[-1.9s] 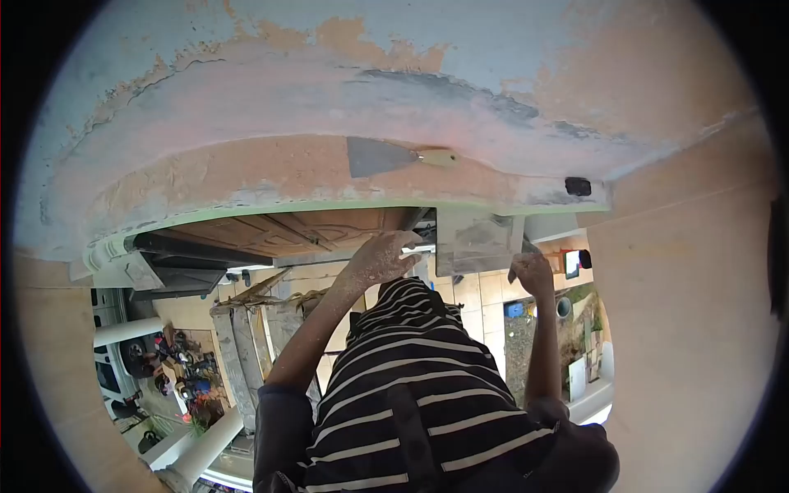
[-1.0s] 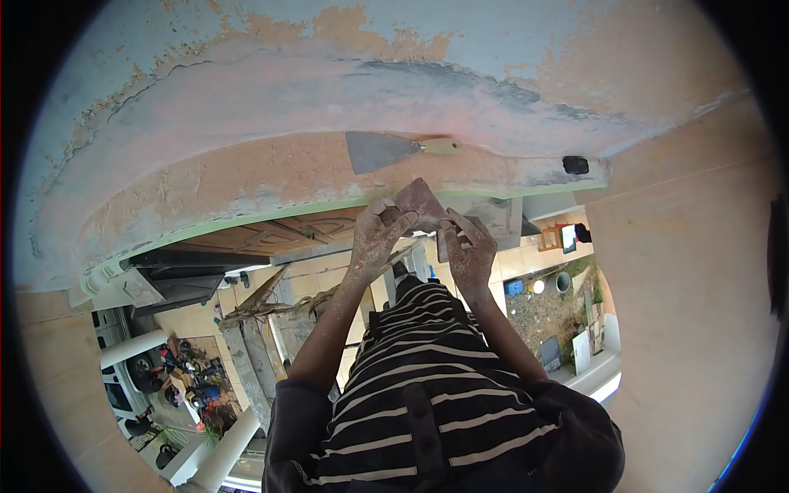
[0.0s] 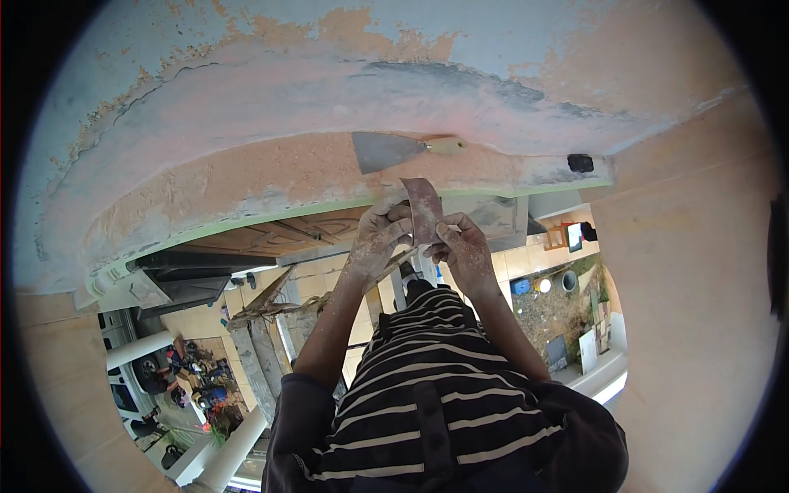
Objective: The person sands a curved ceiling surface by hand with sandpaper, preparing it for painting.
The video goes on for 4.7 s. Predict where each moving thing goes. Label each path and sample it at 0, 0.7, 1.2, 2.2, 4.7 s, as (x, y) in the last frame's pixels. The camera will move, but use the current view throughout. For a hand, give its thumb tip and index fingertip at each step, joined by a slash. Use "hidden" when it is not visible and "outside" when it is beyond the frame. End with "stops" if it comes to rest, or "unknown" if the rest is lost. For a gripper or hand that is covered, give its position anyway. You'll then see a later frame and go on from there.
dark red sandpaper piece: (423, 211) (434, 216) (342, 179) (227, 179) (227, 179)
dusty folded sandpaper piece: (401, 258) (404, 258) (456, 242) (369, 144) hidden
left hand: (404, 221)/(412, 194) (413, 225)/(409, 188) (326, 201)/(318, 176) (361, 231)/(361, 218) unknown
right hand: (441, 227)/(438, 225) (454, 230)/(450, 230) (481, 237)/(484, 230) (377, 172)/(372, 114) unknown

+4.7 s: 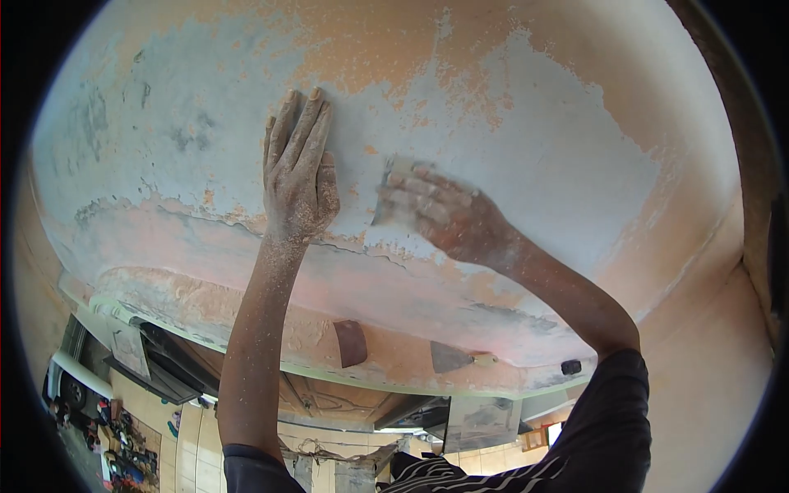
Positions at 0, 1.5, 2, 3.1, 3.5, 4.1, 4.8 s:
dusty folded sandpaper piece: (401, 191) (346, 186) (401, 136) (405, 124) (498, 51) (439, 218) (516, 146)
left hand: (328, 148)/(324, 102) (283, 260)/(268, 226) unknown
right hand: (442, 162)/(428, 145) (365, 191)/(345, 163) (407, 164)/(387, 142) (421, 132)/(400, 112) (459, 136)/(441, 107) (453, 228)/(433, 215) (476, 218)/(468, 195)

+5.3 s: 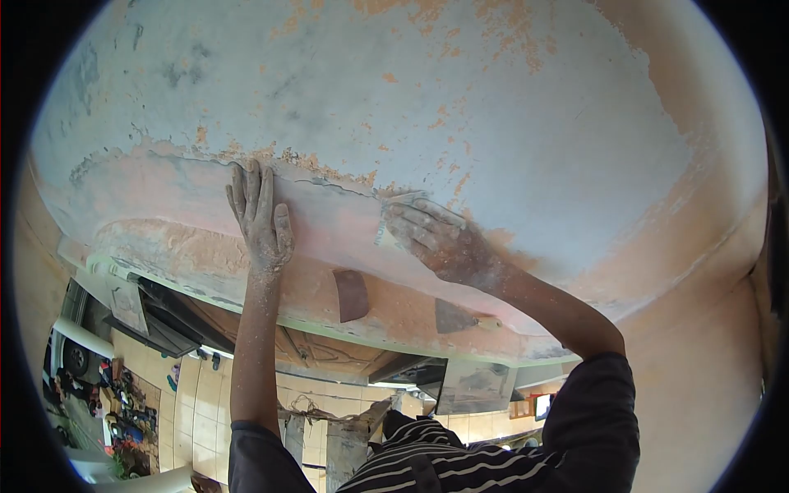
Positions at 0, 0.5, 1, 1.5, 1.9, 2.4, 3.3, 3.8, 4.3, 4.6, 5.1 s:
dusty folded sandpaper piece: (401, 216) (432, 66) (394, 227) (478, 111) (404, 1) (529, 40) outside outside hidden hidden hidden
left hand: (281, 203)/(265, 168) (284, 202)/(264, 166) (400, 242)/(415, 193) (429, 90)/(441, 48) (446, 41)/(457, 3) (506, 46)/(531, 22) outside unknown
right hand: (432, 215)/(413, 196) (427, 132)/(406, 104) (414, 256)/(397, 229) (550, 88)/(568, 50) (549, 90)/(568, 54) (564, 93)/(573, 68) (588, 105)/(602, 74) (568, 105)/(587, 77) (546, 102)/(572, 76) (541, 101)/(568, 75) (538, 103)/(565, 77)

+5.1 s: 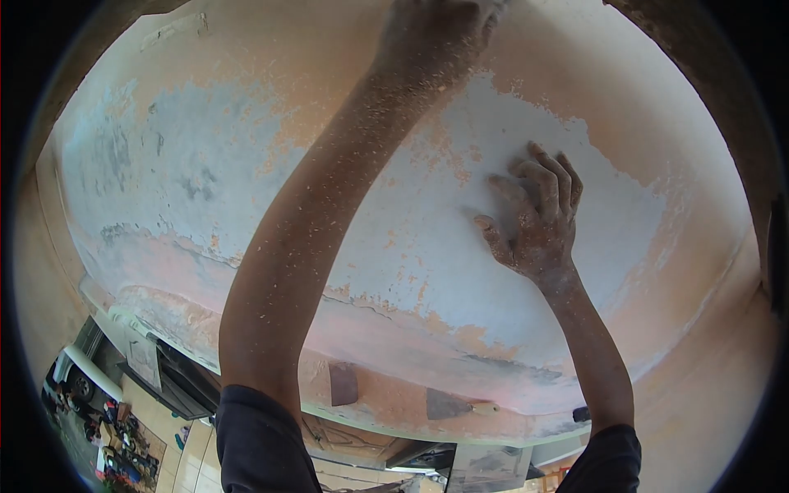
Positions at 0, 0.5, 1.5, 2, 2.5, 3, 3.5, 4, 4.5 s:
dusty folded sandpaper piece: hidden (362, 97) (336, 104) (396, 94) (514, 171) (505, 102) (546, 130) (580, 158) (588, 169)
left hand: outside (345, 102)/(347, 66) (393, 159)/(402, 123) (421, 136)/(432, 98) (507, 184)/(520, 159) (525, 154)/(537, 127) (527, 138)/(536, 115) (562, 170)/(575, 144) (567, 177)/(582, 154)
right hand: (472, 211)/(495, 179) (471, 211)/(491, 180) (542, 184)/(552, 150) (537, 192)/(548, 161) (536, 195)/(550, 169) (563, 200)/(581, 152) (581, 207)/(601, 154) (585, 215)/(613, 159) (593, 220)/(632, 165)

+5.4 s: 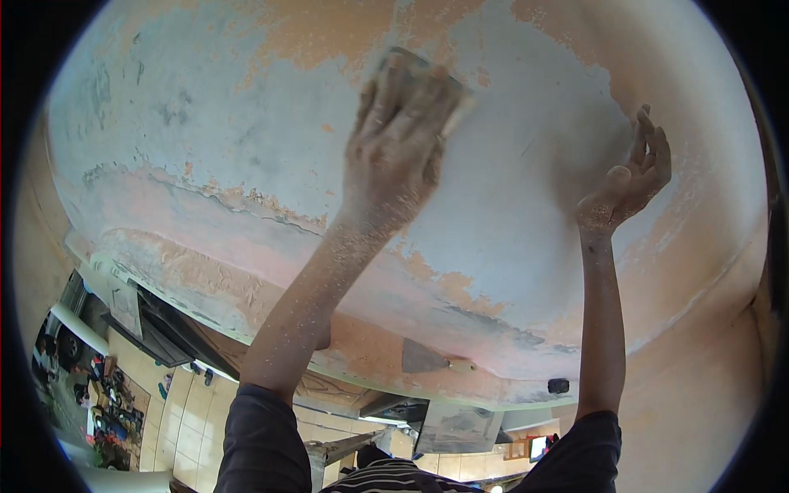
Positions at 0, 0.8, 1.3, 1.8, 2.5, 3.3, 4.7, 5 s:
dusty folded sandpaper piece: (425, 89) (336, 142) (347, 205) (221, 190) (312, 205) (358, 224) (466, 309) (479, 308)
left hand: (442, 121)/(455, 85) (337, 160)/(345, 127) (342, 225)/(346, 194) (275, 206)/(268, 177) (343, 241)/(353, 215) (374, 254)/(385, 229) (454, 319)/(463, 299) (465, 313)/(478, 295)
right hand: (625, 171)/(662, 129) (592, 157)/(636, 118) (596, 149)/(629, 119) (602, 147)/(629, 118) (585, 142)/(618, 118) (595, 150)/(620, 130) (598, 142)/(621, 127) (595, 142)/(617, 130)

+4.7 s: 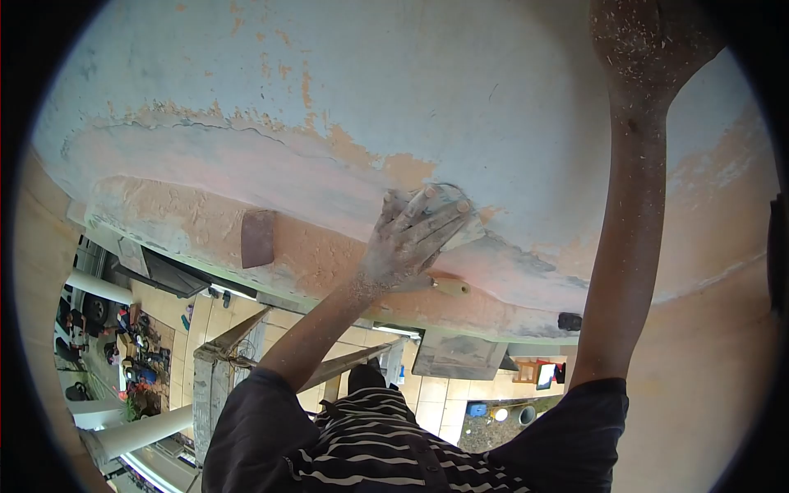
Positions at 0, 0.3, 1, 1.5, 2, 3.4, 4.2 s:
dusty folded sandpaper piece: (440, 213) (459, 214) (470, 223) (436, 214) (350, 154) (246, 47) (225, 83)
left hand: (425, 226)/(435, 199) (441, 219)/(456, 195) (452, 233)/(468, 214) (436, 242)/(457, 217) (397, 193)/(401, 160) (319, 123)/(318, 81) (238, 78)/(226, 41)

